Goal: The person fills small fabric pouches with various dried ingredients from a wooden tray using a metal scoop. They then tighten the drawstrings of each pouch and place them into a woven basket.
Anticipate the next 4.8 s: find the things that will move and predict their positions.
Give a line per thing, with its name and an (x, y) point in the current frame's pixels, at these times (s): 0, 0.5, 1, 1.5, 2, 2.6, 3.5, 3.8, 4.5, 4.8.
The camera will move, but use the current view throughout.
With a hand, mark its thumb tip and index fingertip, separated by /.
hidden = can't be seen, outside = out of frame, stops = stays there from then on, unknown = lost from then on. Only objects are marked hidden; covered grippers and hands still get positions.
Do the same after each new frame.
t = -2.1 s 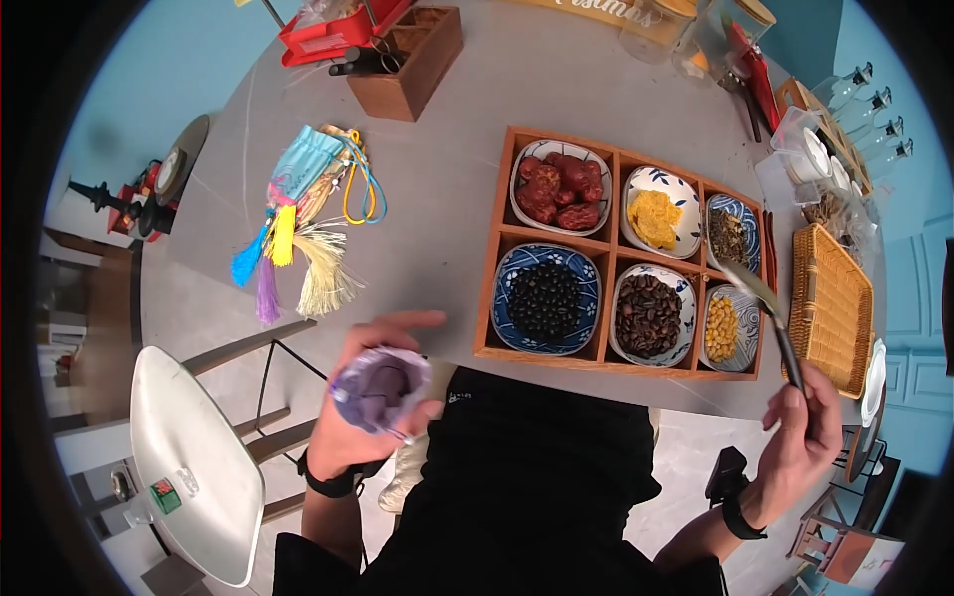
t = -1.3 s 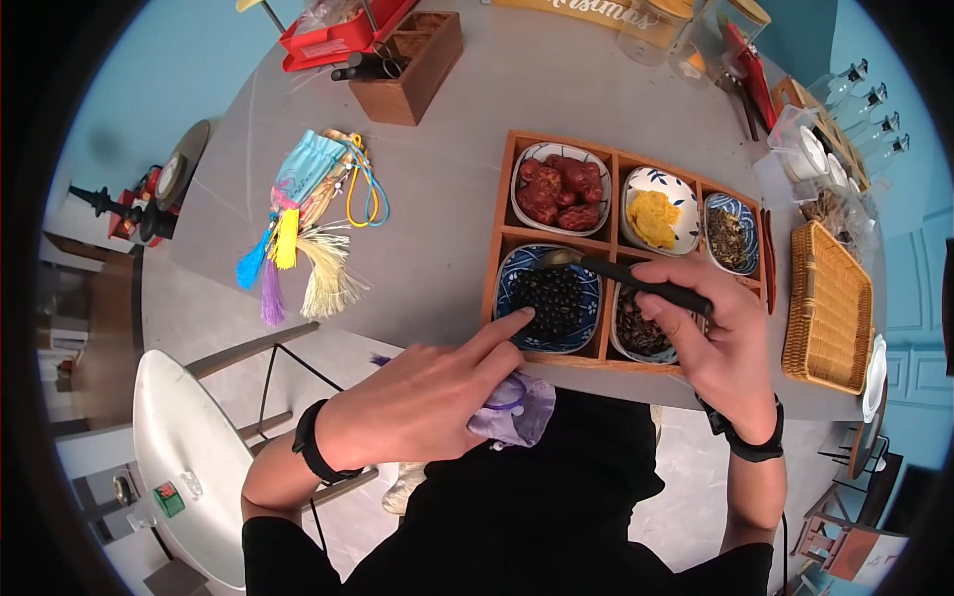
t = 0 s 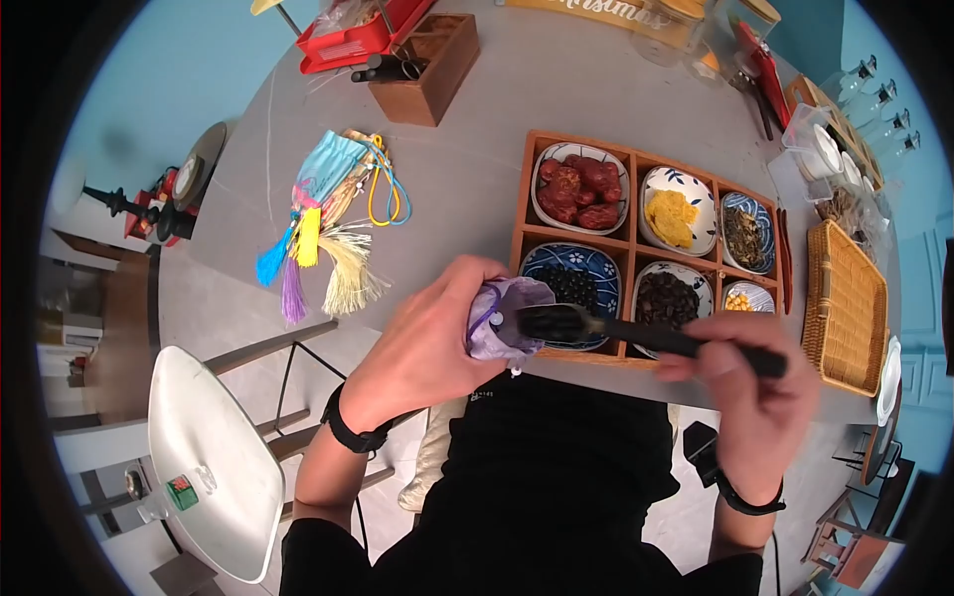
purple drawstring pouch: (504, 320) (517, 385) (534, 386) (538, 381) (487, 351) (497, 352) (525, 388) (534, 384) (492, 357) (507, 341)
black-handled metal scoop: (641, 334) (661, 333) (657, 282) (629, 313) (648, 311) (677, 309) (648, 325) (639, 291) (648, 307) (672, 321)
left hand: (498, 352)/(496, 274) (512, 395)/(521, 335) (503, 400)/(527, 348) (509, 398)/(529, 345) (491, 379)/(486, 314) (505, 375)/(502, 311) (502, 391)/(525, 343) (503, 392)/(528, 346) (505, 377)/(503, 314) (503, 367)/(498, 297)
right hand: (703, 358)/(699, 331) (693, 354)/(695, 331) (685, 318)/(678, 288) (674, 304)/(659, 303) (732, 301)/(706, 303) (716, 351)/(712, 319) (675, 349)/(673, 318) (678, 322)/(669, 296) (726, 304)/(699, 306) (764, 328)/(734, 320)

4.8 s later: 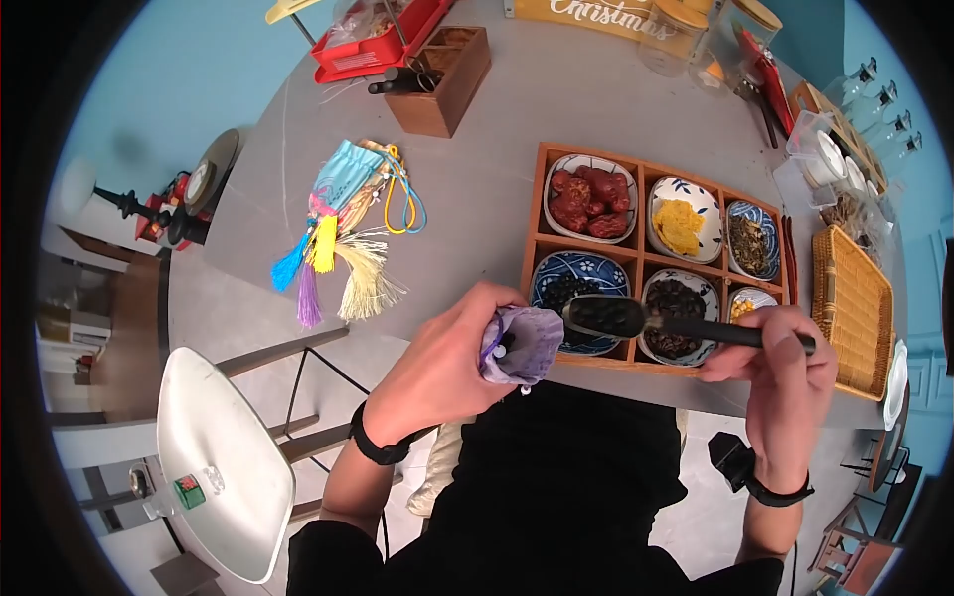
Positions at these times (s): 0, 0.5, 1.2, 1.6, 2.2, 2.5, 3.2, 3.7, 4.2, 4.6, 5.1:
purple drawstring pouch: (520, 346) (521, 351) (549, 386) (505, 368) (525, 345) (541, 402) (548, 394) (514, 373) (525, 360) (512, 372) (539, 388)
black-handled metal scoop: (678, 325) (670, 343) (644, 324) (658, 313) (678, 326) (656, 330) (646, 326) (660, 309) (633, 387) (675, 381) (660, 298)
left hand: (516, 371)/(512, 303) (521, 373)/(521, 309) (512, 394)/(541, 349) (517, 386)/(514, 328) (531, 373)/(524, 310) (534, 411)/(542, 358) (512, 405)/(542, 355) (521, 401)/(516, 331) (540, 388)/(523, 317) (531, 395)/(519, 331) (518, 392)/(539, 344)
right hand: (766, 330)/(737, 323) (704, 369)/(698, 345) (686, 318)/(666, 319) (730, 304)/(698, 307) (751, 355)/(736, 336) (686, 350)/(674, 327) (691, 315)/(671, 321) (741, 298)/(714, 304) (673, 413)/(666, 388) (729, 421)/(735, 386) (677, 324)/(678, 305)

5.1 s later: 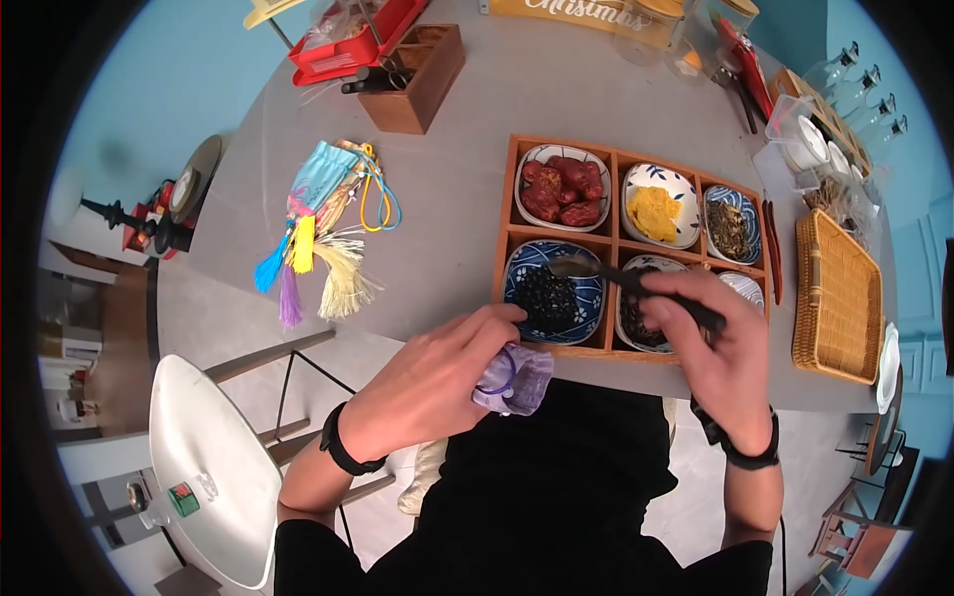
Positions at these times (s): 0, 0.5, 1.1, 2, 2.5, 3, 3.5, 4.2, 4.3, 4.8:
purple drawstring pouch: (514, 378) (513, 370) (494, 340) (469, 344) (491, 350) (576, 341) (642, 359) (637, 347) (632, 350) (692, 365)
black-handled metal scoop: (629, 282) (614, 305) (617, 348) (807, 317) (766, 306) (783, 298) stops
left hand: (494, 384)/(512, 335) (497, 383)/(508, 332) (521, 372)/(491, 301) (518, 413)/(491, 307) (509, 378)/(503, 321) (580, 369)/(576, 330) (574, 365)/(593, 325) (529, 345)/(548, 310) (519, 347)/(547, 311) (760, 333)/(742, 327)
right hand: (652, 309)/(651, 289) (662, 290)/(643, 296) (678, 373)/(667, 348) (828, 376)/(819, 356) (774, 347)/(778, 332) (713, 408)/(737, 344) (665, 371)/(674, 351) (742, 326)/(722, 298) (744, 324)/(727, 294) (740, 347)/(781, 250)

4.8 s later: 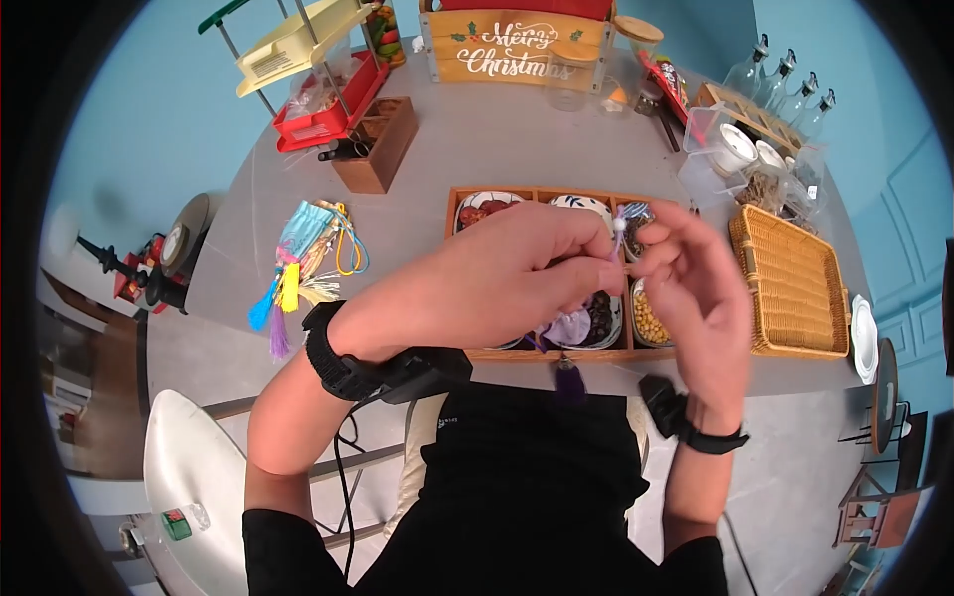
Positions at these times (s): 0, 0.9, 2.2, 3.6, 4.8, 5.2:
purple drawstring pouch: (568, 323) (674, 340) (714, 362) (763, 242) (752, 237) (752, 237)
light blue drawstring pouch: (301, 234) (301, 234) (301, 234) (301, 234) (311, 223) (273, 227)
left hand: (611, 283)/(606, 288) (694, 244)/(684, 259) (781, 310)/(766, 307) (429, 351)/(434, 324) (309, 244)/(303, 234) (252, 246)/(250, 244)
right hand: (613, 306)/(633, 222) (633, 343)/(664, 310) (704, 418)/(723, 312) (765, 224)/(771, 224) unknown

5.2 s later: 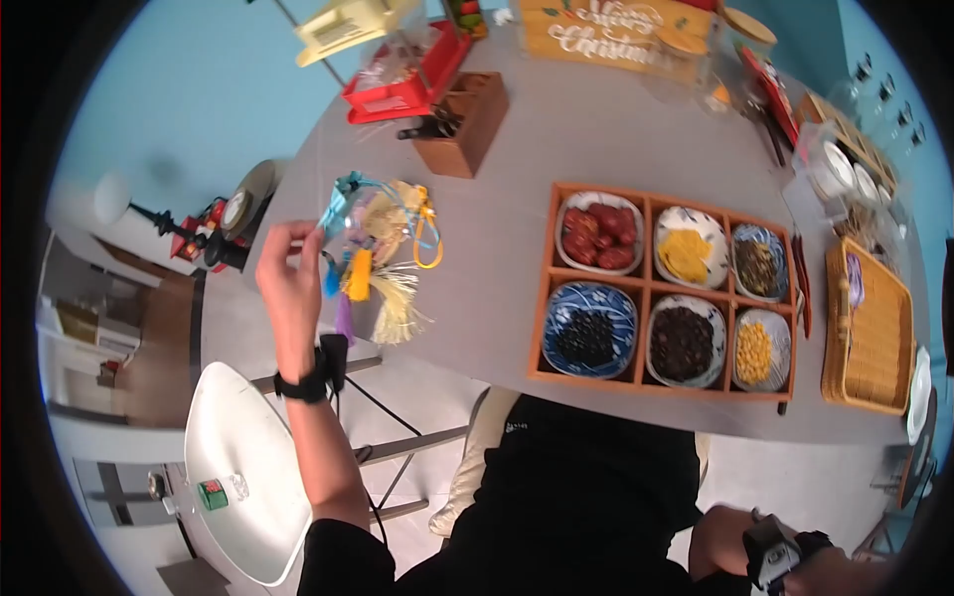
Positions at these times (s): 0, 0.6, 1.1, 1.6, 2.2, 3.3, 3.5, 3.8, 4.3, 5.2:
black-handled metal scoop: (796, 335) (796, 335) (796, 335) (796, 335) (796, 335) (796, 335) (797, 359) (838, 364) (815, 382) (740, 353)
light blue drawstring pouch: (341, 212) (476, 408) (525, 419) (538, 433) (555, 447) (561, 445) (554, 449) (538, 442) (595, 494) (681, 430)
left hand: (316, 234)/(314, 232) (448, 374)/(458, 363) (539, 452)/(531, 370) (537, 479)/(562, 398) (545, 482)/(572, 422) (554, 468)/(583, 412) (552, 467)/(572, 415) (541, 450)/(551, 403) (568, 497)/(598, 457) (644, 440)/(656, 392)

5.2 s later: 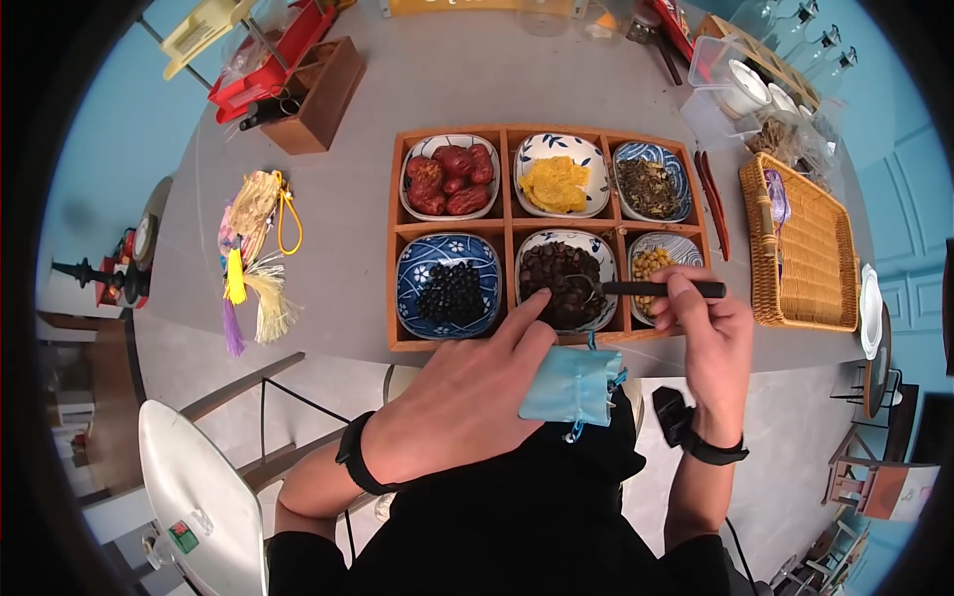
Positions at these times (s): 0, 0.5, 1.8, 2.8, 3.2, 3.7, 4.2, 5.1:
black-handled metal scoop: (634, 288) (653, 288) (643, 307) (697, 322) (704, 329) (654, 262) (628, 304) (632, 413)
light blue drawstring pouch: (572, 386) (502, 374) (538, 411) (514, 346) (514, 386) (540, 396) (544, 387) (527, 352)
left hand: (532, 402)/(532, 347) (512, 427)/(501, 330) (504, 427)/(530, 371) (518, 401)/(513, 307) (500, 422)/(508, 340) (517, 417)/(530, 356) (516, 415)/(540, 343) (531, 407)/(533, 317)
right hand: (677, 281)/(660, 277) (721, 286)/(694, 281) (677, 311)/(671, 299) (801, 317)/(765, 309) (790, 363)/(765, 336) (691, 293)/(678, 269) (683, 300)/(657, 300) (694, 427)/(685, 395)

